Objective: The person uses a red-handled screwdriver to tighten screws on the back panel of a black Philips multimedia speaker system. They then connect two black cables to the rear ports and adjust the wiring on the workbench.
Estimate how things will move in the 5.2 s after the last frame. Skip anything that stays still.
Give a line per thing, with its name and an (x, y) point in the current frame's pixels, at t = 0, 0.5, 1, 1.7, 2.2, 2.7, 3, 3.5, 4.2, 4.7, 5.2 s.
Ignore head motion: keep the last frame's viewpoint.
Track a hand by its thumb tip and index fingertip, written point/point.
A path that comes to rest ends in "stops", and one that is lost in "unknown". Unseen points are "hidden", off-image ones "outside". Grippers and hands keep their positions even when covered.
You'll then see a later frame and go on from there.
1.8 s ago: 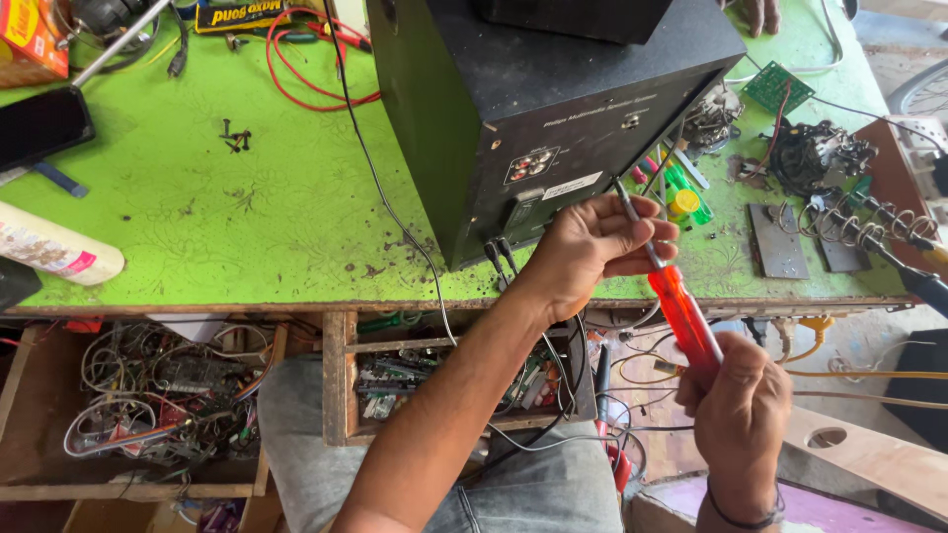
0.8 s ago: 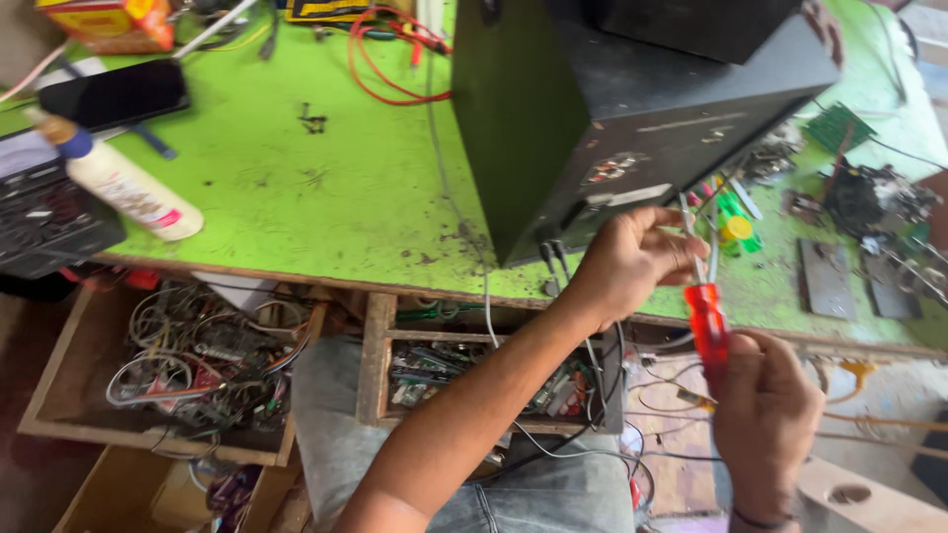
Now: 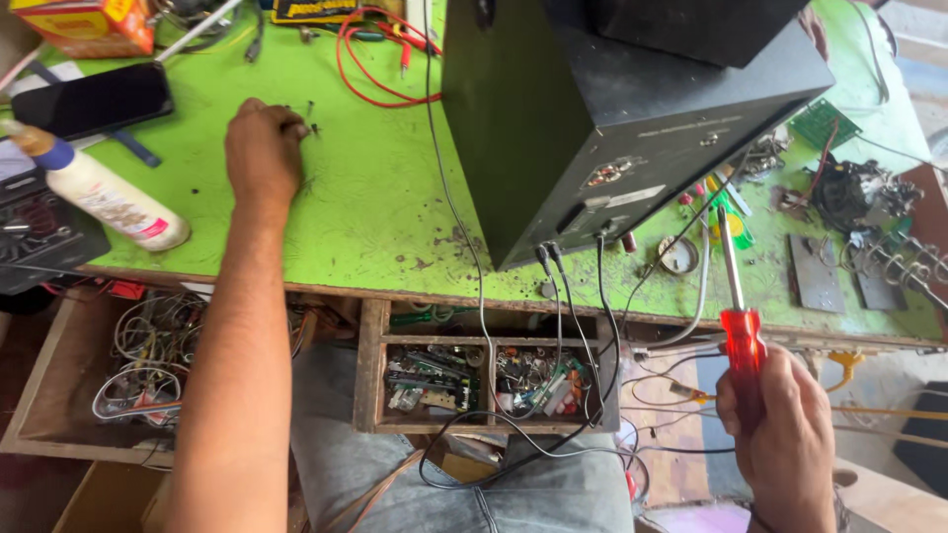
red-handled screwdriver: (739, 326) (695, 357) (707, 353) (596, 360) (599, 365) (589, 360) (592, 345) (593, 318) (597, 311) (591, 309) (607, 304)
small black screw: hidden hidden hidden (528, 273) (538, 270) (539, 260) (539, 230) (536, 203) (549, 202) (550, 201) (556, 199)
left hand: (300, 129)/(297, 122) (249, 92)/(244, 89) (232, 62)/(228, 51) (517, 262)/(527, 264) (529, 256)/(535, 263) (536, 246)/(536, 262) (539, 239)/(556, 242) (533, 214)/(561, 219) (573, 243)/(581, 240) (583, 257)/(581, 250) (586, 248)/(586, 241)
right hand: (776, 362)/(732, 368) (718, 400)/(730, 381) (737, 404)/(758, 400) (615, 409)/(640, 404) (608, 410)/(641, 394) (595, 405)/(624, 379) (596, 395)/(627, 368) (598, 369)/(625, 340) (599, 387)/(627, 361) (608, 372)/(623, 365) (626, 347)/(596, 363)

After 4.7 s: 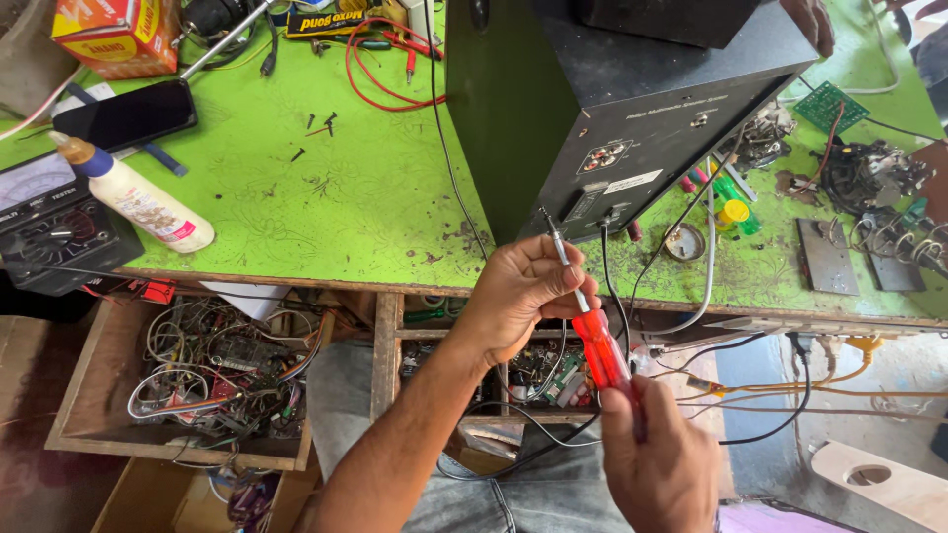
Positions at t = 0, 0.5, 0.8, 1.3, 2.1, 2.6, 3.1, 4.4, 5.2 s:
red-handled screwdriver: (591, 324) (607, 319) (611, 317) (628, 315) (634, 308) (646, 298) (646, 294) (650, 306) (670, 353)
small black screw: (544, 212) (549, 209) (559, 208) (580, 207) (589, 207) hidden hidden hidden (546, 202)
left hand: (576, 270)/(576, 262) (579, 260)/(582, 252) (593, 255)/(600, 250) (611, 250)/(614, 248) (565, 146)/(541, 135) (669, 124)/(665, 70) (646, 115)/(654, 65) (578, 138)/(582, 93) (292, 110)/(286, 112)
right hand: (612, 392)/(628, 384) (627, 367)/(598, 382) (620, 392)/(634, 357) (674, 372)/(627, 360) (651, 352)/(665, 332) (638, 344)/(669, 315) (640, 333)/(665, 306) (675, 333)/(656, 320) (691, 383)/(669, 350)

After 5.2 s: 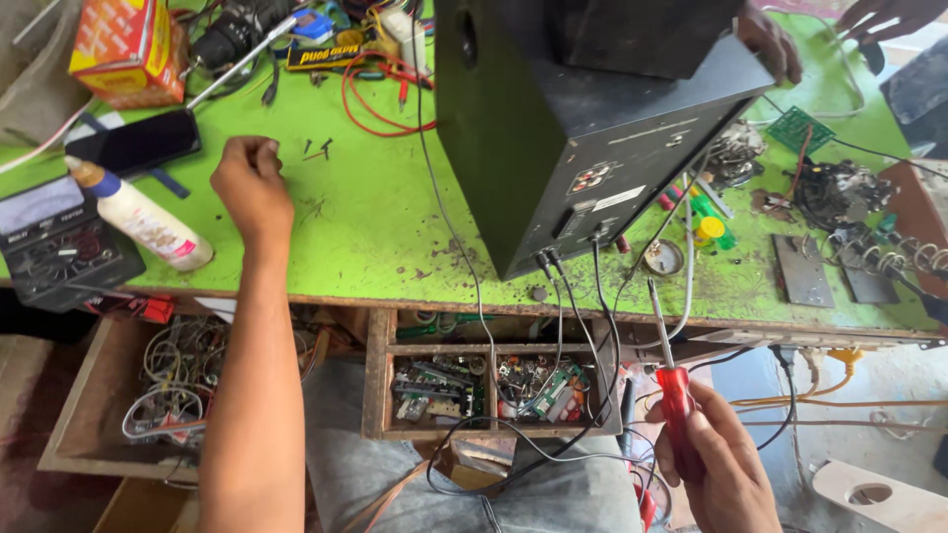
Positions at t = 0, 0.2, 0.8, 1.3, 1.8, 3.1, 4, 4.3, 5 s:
red-handled screwdriver: (673, 382) (676, 362) (675, 363) (637, 367) (635, 319) (627, 269) (615, 275) (601, 276) (603, 271)
small black screw: hidden hidden (567, 270) (551, 272) (554, 183) (535, 148) (546, 150) (546, 149) (548, 159)
left hand: (275, 134)/(270, 136) (364, 169)/(362, 151) (553, 252)/(570, 253) (542, 251)/(549, 259) (544, 189)/(578, 187) (585, 218)/(590, 201) (574, 211)/(579, 193) (548, 198)/(490, 81) (531, 158)/(496, 93)
right hand: (697, 415)/(672, 379) (690, 424)/(712, 379) (716, 429)/(742, 407) (651, 418)/(701, 409) (634, 377)/(677, 367) (652, 377)/(675, 354) (650, 339)/(674, 337) (597, 333)/(656, 310) (613, 328)/(644, 299)

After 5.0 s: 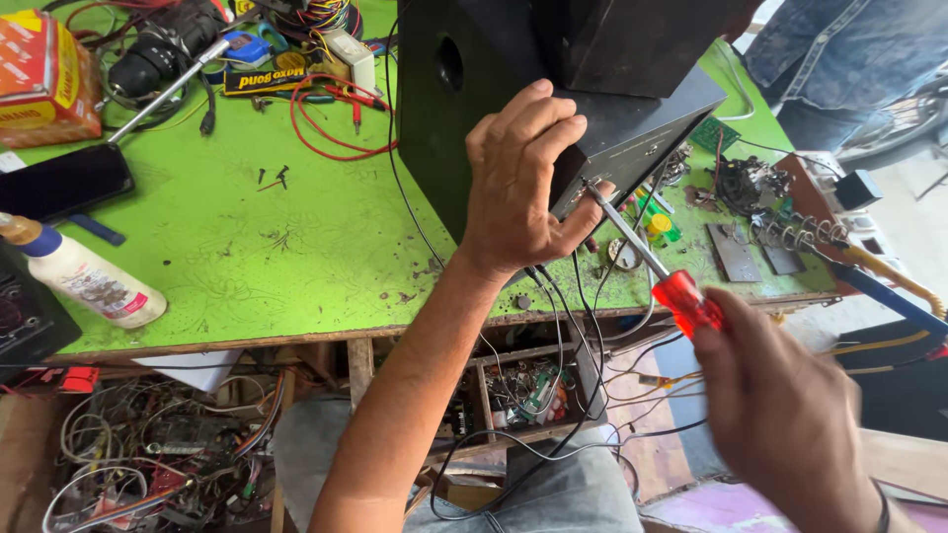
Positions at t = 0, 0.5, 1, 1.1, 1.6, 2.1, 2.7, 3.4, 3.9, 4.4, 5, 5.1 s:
red-handled screwdriver: (675, 290) (636, 288) (617, 285) (612, 283) (624, 275) (624, 280) (609, 303) (617, 325) (629, 385) (632, 365) (597, 361) (589, 361)
small black screw: (585, 182) (552, 186) (534, 187) (527, 186) (530, 186) (530, 185) (518, 206) (499, 204) (486, 202) stops
small black screw: (283, 170) (283, 170) (283, 170) (283, 170) (283, 170) (283, 170) (283, 170) (283, 170) hidden hidden (527, 292) (521, 294)
left hand: (603, 186)/(576, 124) (555, 190)/(536, 133) (539, 195)/(518, 138) (541, 194)/(519, 138) (538, 196)/(519, 141) (544, 193)/(523, 138) (525, 211)/(504, 163) (376, 192)/(350, 153) (272, 174)/(262, 173) (329, 212)/(318, 216) (546, 284)/(552, 287) (543, 283)/(547, 285)
right hand: (698, 347)/(724, 315) (640, 329)/(653, 314) (608, 323)/(649, 308) (609, 328)/(663, 299) (631, 303)/(666, 291) (637, 321)/(661, 296) (594, 340)/(607, 331) (645, 340)/(619, 368) (638, 412)/(629, 396) (640, 407)/(652, 373) (608, 401)/(621, 371) (606, 400)/(614, 369)

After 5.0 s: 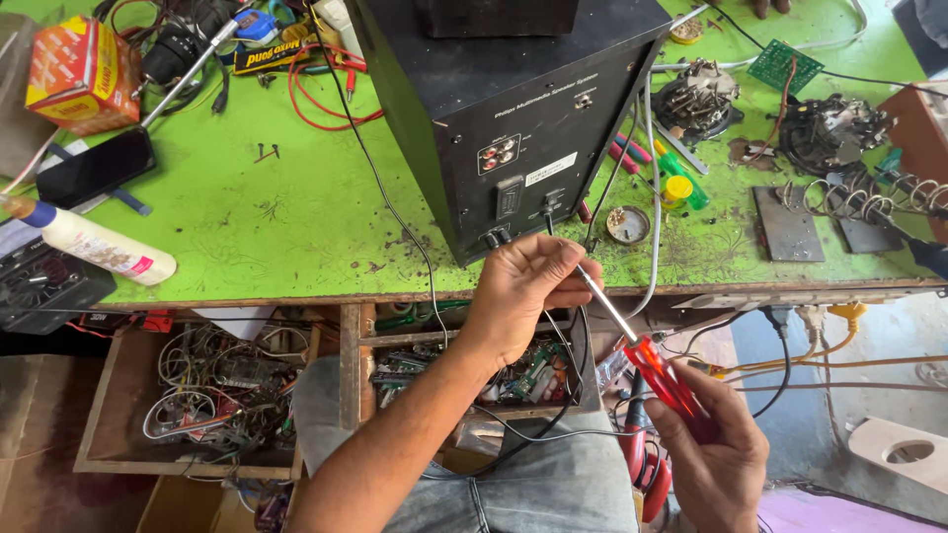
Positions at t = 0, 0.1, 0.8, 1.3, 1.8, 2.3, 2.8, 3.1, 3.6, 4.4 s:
red-handled screwdriver: (644, 354) (635, 352) (720, 216) (711, 207) (729, 176) (731, 176) (716, 175) (701, 182) (688, 189) (678, 176)
small black screw: (572, 262) (567, 263) (624, 70) (620, 72) (620, 65) (624, 69) (620, 70) (620, 71) (619, 71) (609, 65)
left hand: (566, 250)/(577, 255) (562, 249)/(571, 252) (619, 83)/(660, 77) (610, 86)/(653, 83) (650, 116)/(698, 87) (671, 127)/(694, 105) (681, 109)/(687, 108) (663, 119)/(674, 106) (665, 99)/(670, 94) (650, 103)/(660, 92)
right hand: (654, 408)/(678, 370) (653, 405)/(670, 366) (714, 268)/(762, 243) (706, 260)/(751, 236) (739, 239)/(761, 201) (833, 246)/(848, 227) (798, 253)/(788, 232) (745, 261)/(804, 237) (719, 239)/(756, 226) (729, 248)/(747, 248)

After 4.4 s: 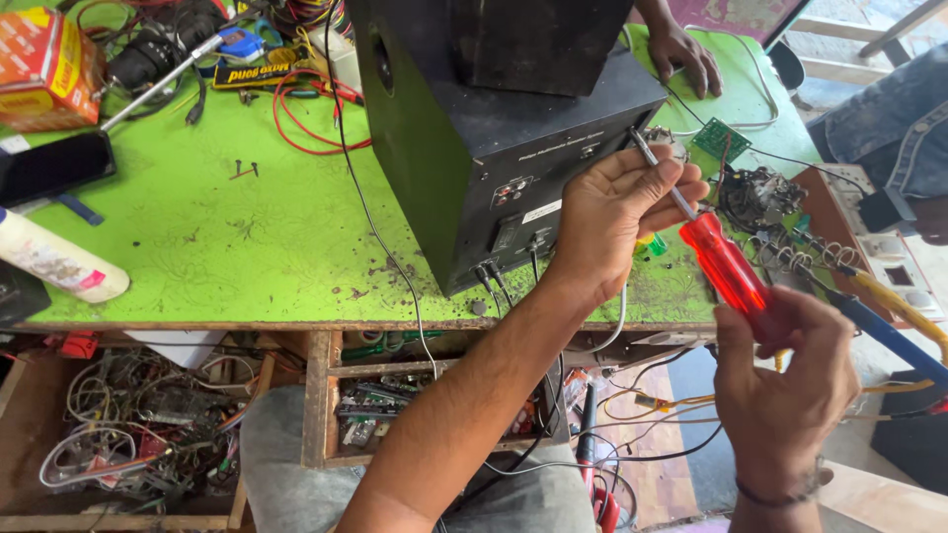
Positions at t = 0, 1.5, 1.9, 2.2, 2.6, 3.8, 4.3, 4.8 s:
red-handled screwdriver: (704, 234) (637, 382) (638, 400) (569, 436) (504, 459) (494, 464) (483, 397) (476, 386)
small black screw: (255, 167) (242, 168) (211, 169) (329, 293) (442, 413) (436, 402) (438, 314) (428, 304)
left hand: (668, 167)/(673, 158) (243, 163)/(237, 163) (193, 161)/(184, 152) (335, 364)/(346, 361) (424, 399)/(431, 391) (427, 389)/(435, 390) (432, 312)/(454, 315) (421, 305)/(447, 308)
right hand: (758, 301)/(762, 301) (684, 415)/(662, 400) (682, 435)/(660, 419) (597, 473)/(595, 449) (530, 493)/(526, 469) (514, 493)/(502, 473) (487, 445)/(503, 400) (479, 429)/(498, 385)

